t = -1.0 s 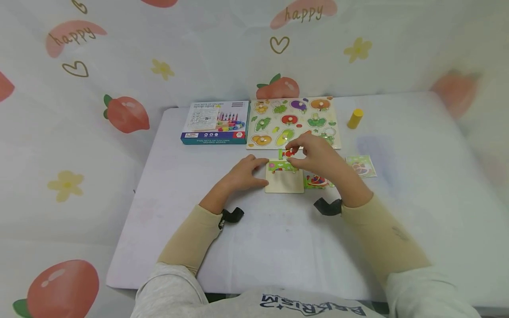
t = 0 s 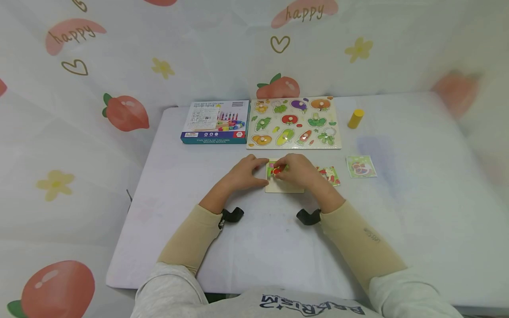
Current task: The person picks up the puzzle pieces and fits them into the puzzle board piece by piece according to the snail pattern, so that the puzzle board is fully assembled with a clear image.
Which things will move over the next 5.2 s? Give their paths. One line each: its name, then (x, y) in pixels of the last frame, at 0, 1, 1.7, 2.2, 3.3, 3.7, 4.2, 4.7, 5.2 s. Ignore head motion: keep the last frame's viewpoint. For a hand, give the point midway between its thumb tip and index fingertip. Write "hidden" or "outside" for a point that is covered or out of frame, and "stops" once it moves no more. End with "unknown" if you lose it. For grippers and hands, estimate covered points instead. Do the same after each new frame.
right hand: (273, 173) (274, 179) (282, 174) (296, 167) (318, 170) (317, 174) (319, 174) (320, 173) (320, 166)

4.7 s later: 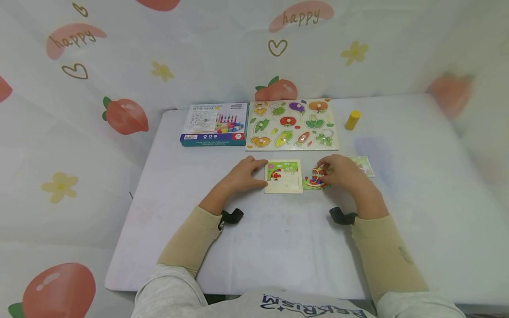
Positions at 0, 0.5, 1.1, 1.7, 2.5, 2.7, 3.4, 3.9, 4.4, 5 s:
red shell puzzle piece with white lines: (318, 171) (317, 164) (304, 159) (287, 164) (283, 172) stops
right hand: (318, 174) (318, 167) (305, 161) (286, 164) (281, 172) (281, 173) (282, 175) (284, 181) (285, 173) (298, 164)

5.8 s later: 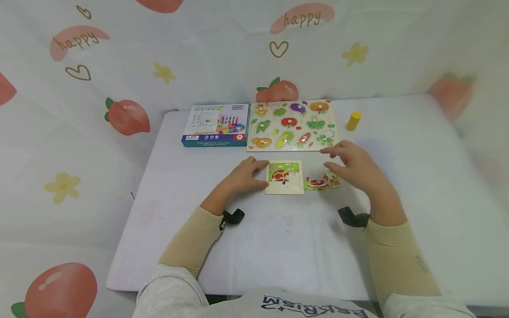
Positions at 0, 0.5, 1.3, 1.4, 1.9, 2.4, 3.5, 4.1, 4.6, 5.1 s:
pale green and cream puzzle piece: (332, 175) (332, 175) (332, 174) (332, 174) (333, 174) (334, 166) (307, 155) (295, 169) (294, 176) (293, 176)
right hand: (322, 160) (334, 163) (332, 175) (332, 175) (334, 174) (336, 165) (310, 156) (296, 169) (295, 175) (290, 176)

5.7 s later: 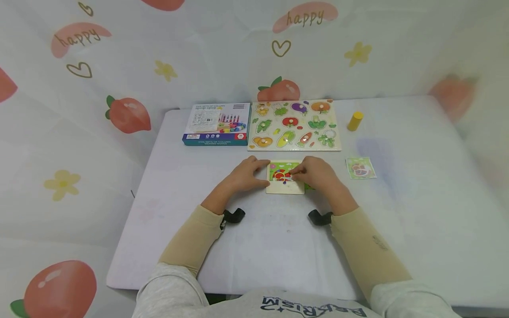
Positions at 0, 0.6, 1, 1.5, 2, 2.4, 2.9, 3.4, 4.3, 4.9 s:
green corner puzzle piece: (311, 185) (311, 185) (311, 185) (311, 184) (311, 184) (311, 184) (316, 180) (318, 170) (290, 167) (276, 179)
right hand: (290, 177) (298, 167) (305, 174) (308, 186) (308, 186) (308, 187) (314, 183) (316, 172) (284, 171) (274, 182)

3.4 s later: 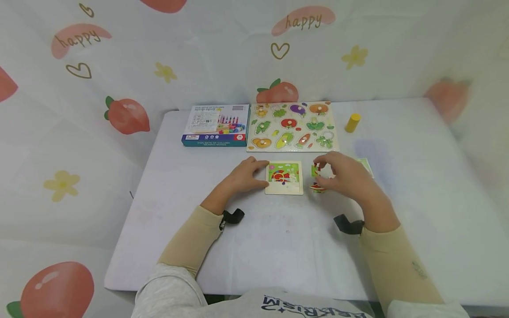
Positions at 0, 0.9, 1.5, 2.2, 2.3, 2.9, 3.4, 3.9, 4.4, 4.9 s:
green corner puzzle piece: (317, 170) (289, 168) (275, 180) (274, 185) stops
right hand: (315, 173) (283, 172) (273, 182) (271, 188) (271, 188) (272, 187) (273, 183) (288, 173) (309, 172) (323, 185)

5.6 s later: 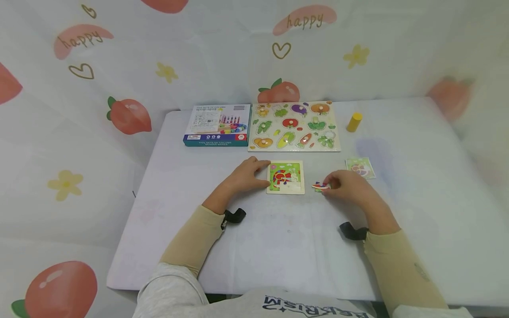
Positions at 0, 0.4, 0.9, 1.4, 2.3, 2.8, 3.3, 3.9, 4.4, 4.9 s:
puzzle piece with red, purple and white curve: (321, 186) (325, 179) (322, 171) (309, 170) (286, 181) (285, 184) stops
right hand: (323, 191) (328, 183) (326, 175) (312, 174) (289, 185) (287, 188) (286, 191) (296, 180) (311, 174) (326, 176)

